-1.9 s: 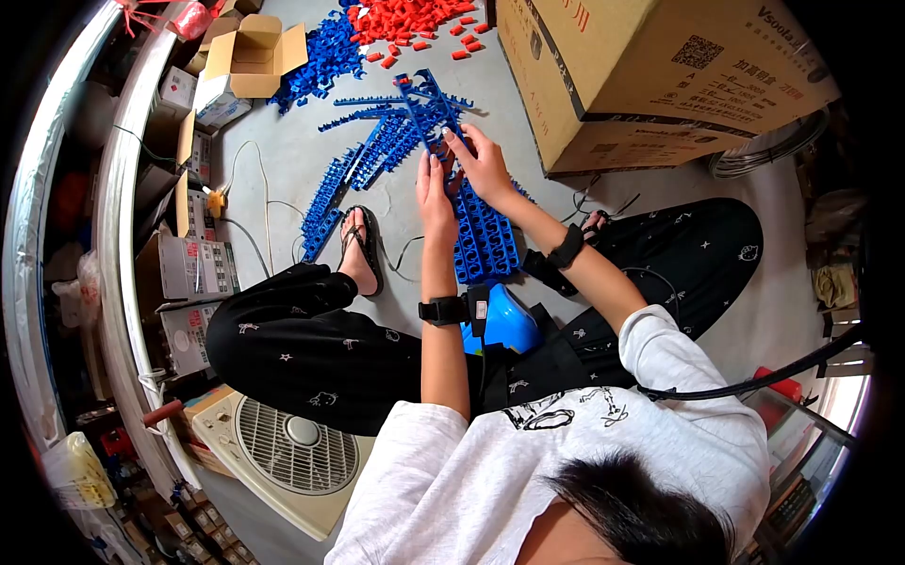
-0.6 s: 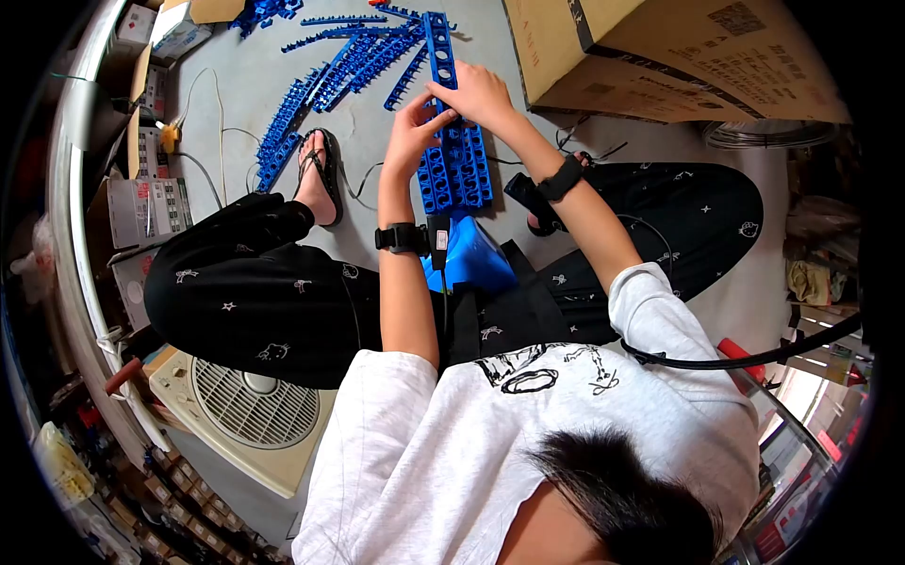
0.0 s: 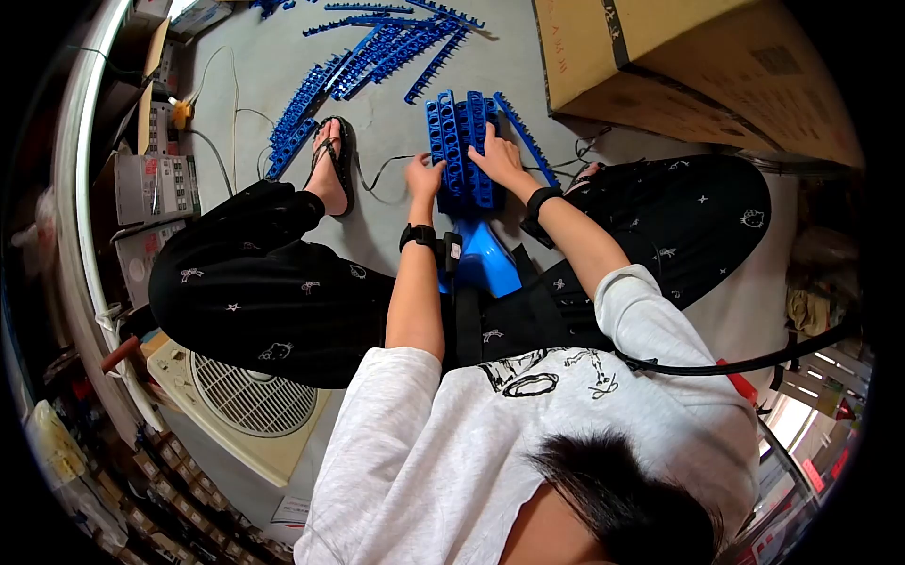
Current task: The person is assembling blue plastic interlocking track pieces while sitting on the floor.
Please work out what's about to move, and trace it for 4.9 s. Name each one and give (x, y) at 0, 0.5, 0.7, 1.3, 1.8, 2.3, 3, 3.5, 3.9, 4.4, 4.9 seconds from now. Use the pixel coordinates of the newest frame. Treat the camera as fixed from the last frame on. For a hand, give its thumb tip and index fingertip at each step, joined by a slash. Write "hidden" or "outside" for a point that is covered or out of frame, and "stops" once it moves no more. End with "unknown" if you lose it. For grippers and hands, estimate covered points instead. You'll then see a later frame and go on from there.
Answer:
blue toothed plastic strip: (529, 138) (529, 138) (529, 138) (529, 138) (529, 138) (524, 137) (516, 108) (385, 121) (391, 114) (398, 108) (418, 104)
blue toothed plastic strip: hidden hidden hidden hidden hidden hidden hidden hidden hidden (396, 41) (426, 89)
left hand: (444, 161)/(425, 151) (442, 166)/(431, 154) (441, 167)/(429, 153) (441, 168)/(430, 154) (442, 167)/(430, 154) (441, 162)/(428, 155) (431, 103)/(424, 102) (359, 102)/(368, 99) (370, 94)/(381, 95) (371, 86)/(385, 81) (392, 80)/(406, 72)
right hand: (471, 145)/(492, 120) (469, 147)/(489, 123) (467, 144)/(486, 122) (464, 141)/(479, 118) (462, 144)/(476, 119) (504, 122)/(516, 113) (510, 107)/(525, 102) (410, 59)/(417, 55) (473, 25)/(481, 23) (436, 49)/(453, 59) (464, 125)/(486, 124)

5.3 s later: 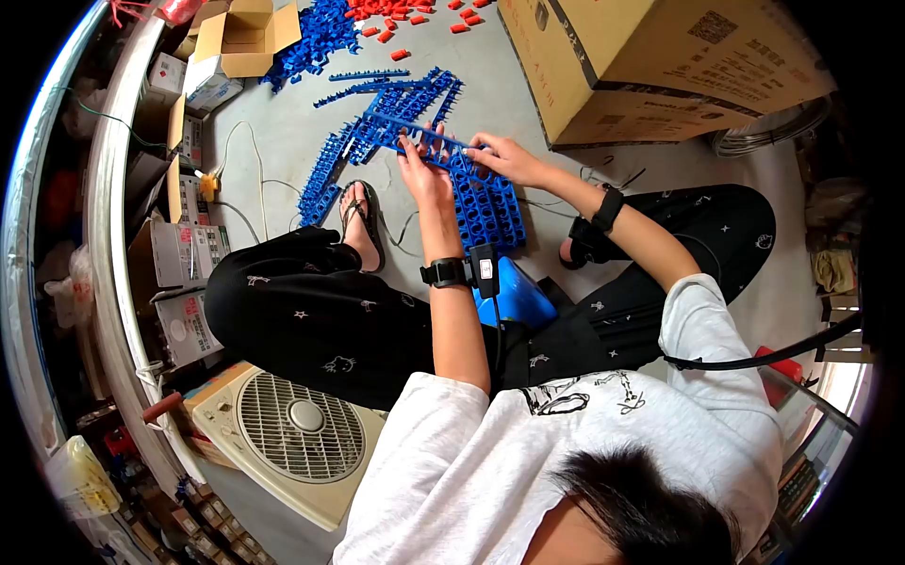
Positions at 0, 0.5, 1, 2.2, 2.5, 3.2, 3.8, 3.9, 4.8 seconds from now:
blue toothed plastic strip: (427, 155) (432, 166) (419, 175) hidden hidden (424, 210) stops
blue toothed plastic strip: (431, 134) (446, 155) (450, 145) (392, 185) (404, 180) (417, 183) (418, 180) (418, 179) (473, 166)
blue toothed plastic strip: hidden hidden hidden (406, 104) (411, 107) (409, 110) (416, 121) (414, 117) (517, 151)
left hand: (402, 136)/(405, 125) (403, 140)/(408, 132) (405, 146)/(406, 143) (367, 182)/(385, 167) (378, 177)/(394, 165) (390, 177)/(405, 166) unknown
right hand: (470, 148)/(470, 153) (470, 168)/(472, 172) (474, 156)/(472, 156) (415, 127)/(422, 122) (420, 108)/(412, 98) (417, 116)/(410, 104) (422, 123)/(413, 115) (422, 123)/(412, 114) (484, 138)/(501, 135)

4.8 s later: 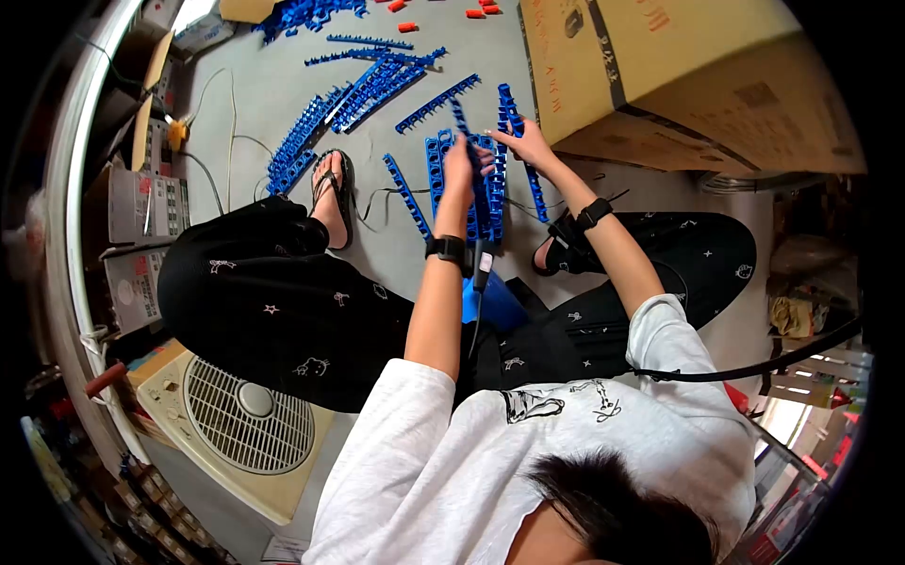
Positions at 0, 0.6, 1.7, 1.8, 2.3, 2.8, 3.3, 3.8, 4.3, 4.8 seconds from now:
blue toothed plastic strip: (471, 155) (470, 160) (466, 154) (468, 155) (461, 161) (494, 142) (488, 149) (478, 144) (485, 140) (499, 139)
blue toothed plastic strip: (523, 150) (515, 153) (520, 156) (521, 157) (519, 157) (523, 150) (510, 148) (504, 145) (499, 141) (513, 140)
left hand: (460, 128)/(479, 142) (477, 137)/(471, 143) (464, 133)/(474, 129) (466, 132)/(477, 127) (454, 131)/(468, 134) (489, 139)/(493, 151) (491, 145)/(494, 153) (485, 137)/(481, 148) (498, 135)/(494, 148) (507, 140)/(507, 149)
right hand: (490, 130)/(506, 130) (484, 133)/(495, 127) (481, 135)/(488, 134) (481, 133)/(487, 133) (479, 138)/(483, 136) (496, 107)/(491, 118) (496, 107)/(486, 128) (494, 106)/(492, 128) (493, 106)/(489, 125) (510, 98)/(507, 129)

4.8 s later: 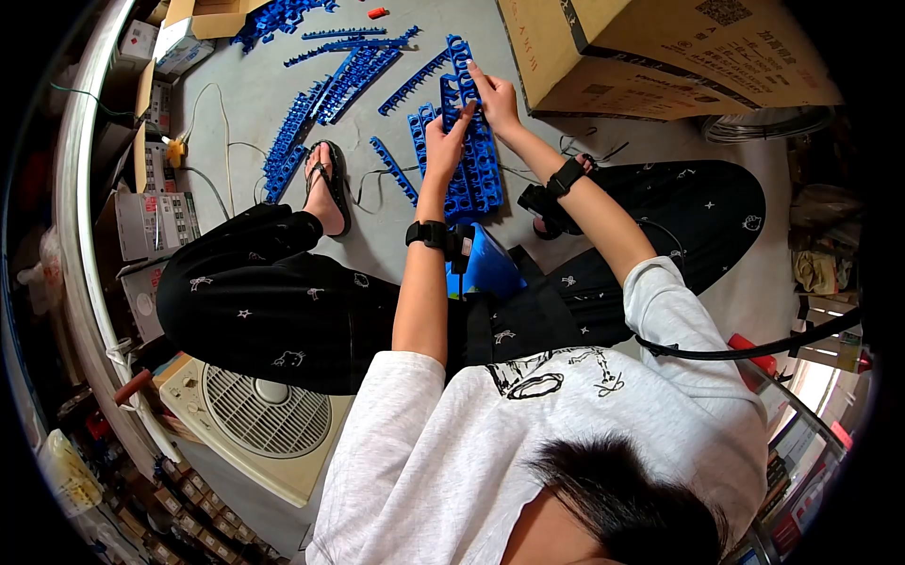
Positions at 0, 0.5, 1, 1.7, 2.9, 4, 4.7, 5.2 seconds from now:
blue toothed plastic strip: (397, 172) (397, 172) (397, 172) (397, 172) (397, 172) (397, 172) (386, 161) (382, 135)
blue toothed plastic strip: (464, 106) (463, 104) (472, 118) (450, 117) (462, 148) (460, 150) (461, 150) hidden
blue toothed plastic strip: (479, 105) (484, 103) (487, 117) (462, 116) (473, 147) (471, 149) (471, 149) hidden
left hand: (471, 106)/(475, 115) (467, 107)/(472, 109) (480, 115)/(479, 121) (469, 137)/(455, 140) (426, 164)/(417, 169) (430, 164)/(420, 170) (370, 134)/(388, 144) (359, 121)/(375, 113)
right hand: (470, 63)/(476, 95) (473, 55)/(467, 76) (470, 63)/(472, 88) (459, 91)/(461, 96) (463, 122)/(473, 126) (465, 124)/(473, 129) (463, 94)/(476, 92) (421, 73)/(418, 70)

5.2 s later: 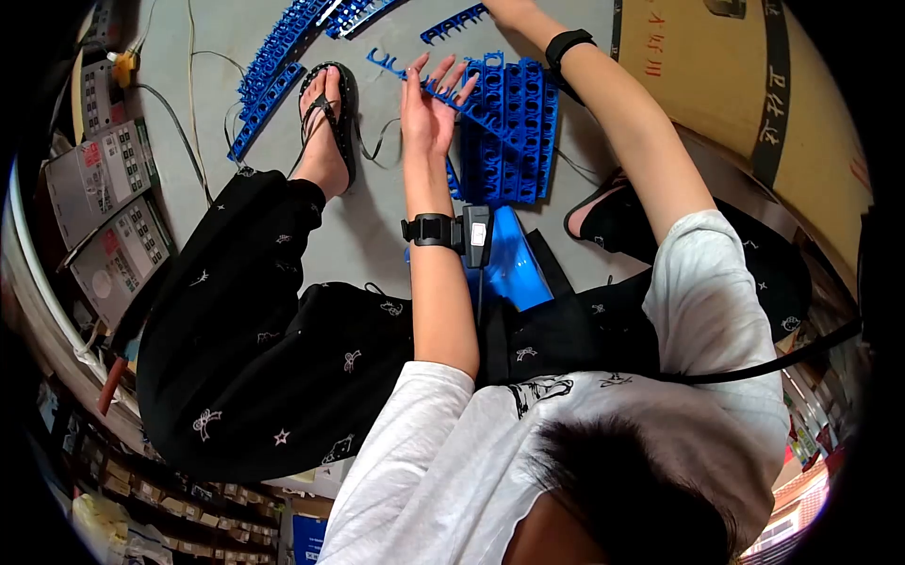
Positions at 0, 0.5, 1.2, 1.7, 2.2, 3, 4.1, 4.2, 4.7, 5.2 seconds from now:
blue toothed plastic strip: (440, 97) (471, 108) (491, 118) (498, 140) (488, 131) (424, 153) (434, 140) (429, 147) stops
blue toothed plastic strip: (482, 11) (493, 28) (532, 127) (527, 139) (522, 136) (536, 103) (525, 95) (524, 97) (529, 95) (560, 86)
blue toothed plastic strip: (447, 164) (447, 164) (447, 164) (447, 164) (447, 164) (447, 164) (447, 164) (447, 164) (446, 158) (512, 182)
left hand: (407, 66)/(430, 54) (432, 69)/(448, 55) (454, 77)/(490, 53) (446, 101)/(470, 62) (431, 90)/(483, 57) (411, 103)/(421, 106) (444, 122)/(429, 127) (446, 127)/(426, 131) (424, 124)/(411, 129) (440, 46)/(431, 30)
right hand: (493, 2)/outside (483, 30)/(487, 20) (539, 136)/(530, 105) (527, 146)/(517, 115) (529, 145)/(519, 115) (535, 94)/(529, 81) (519, 81)/(516, 72) (520, 81)/(516, 72) (526, 88)/(524, 78) (565, 79)/(555, 64)

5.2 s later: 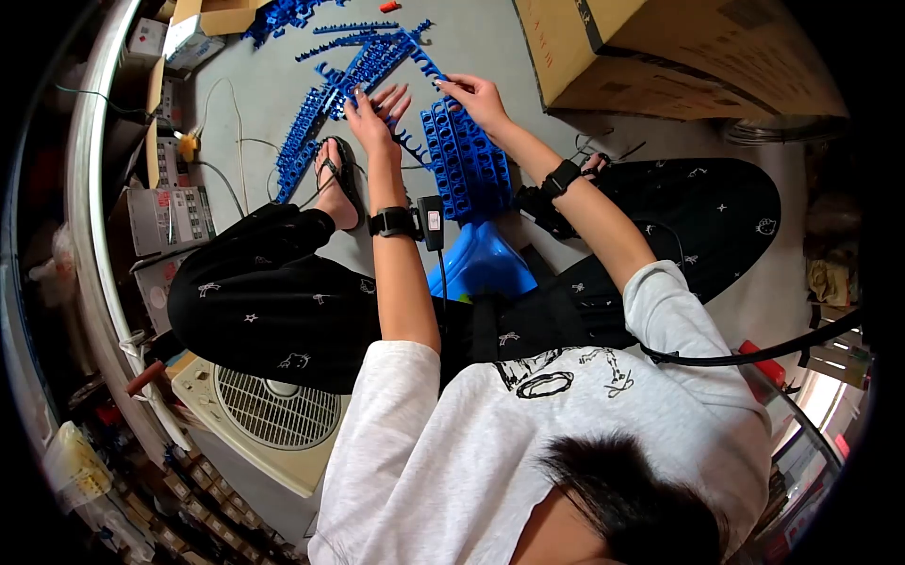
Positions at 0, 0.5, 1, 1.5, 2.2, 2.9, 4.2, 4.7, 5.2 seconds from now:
blue toothed plastic strip: (450, 90) (426, 94) (423, 96) (426, 100) (503, 128) (496, 149) (492, 139) stops
blue toothed plastic strip: (376, 120) (413, 103) (412, 105) (416, 105) (494, 129) (487, 150) (484, 139) stops
left hand: (358, 87)/(361, 84) (395, 73)/(392, 62) (392, 80)/(407, 64) (406, 78)/(418, 65) (431, 131)/(422, 131) (437, 157)/(432, 150) (509, 173)/(506, 143) stops
right hand: (441, 81)/(441, 79) (423, 94)/(422, 86) (420, 95)/(421, 88) (428, 102)/(426, 106) (497, 122)/(502, 131) (490, 143)/(503, 142) (512, 134)/(504, 142) (517, 138)/(533, 134) (501, 149)/(514, 146)

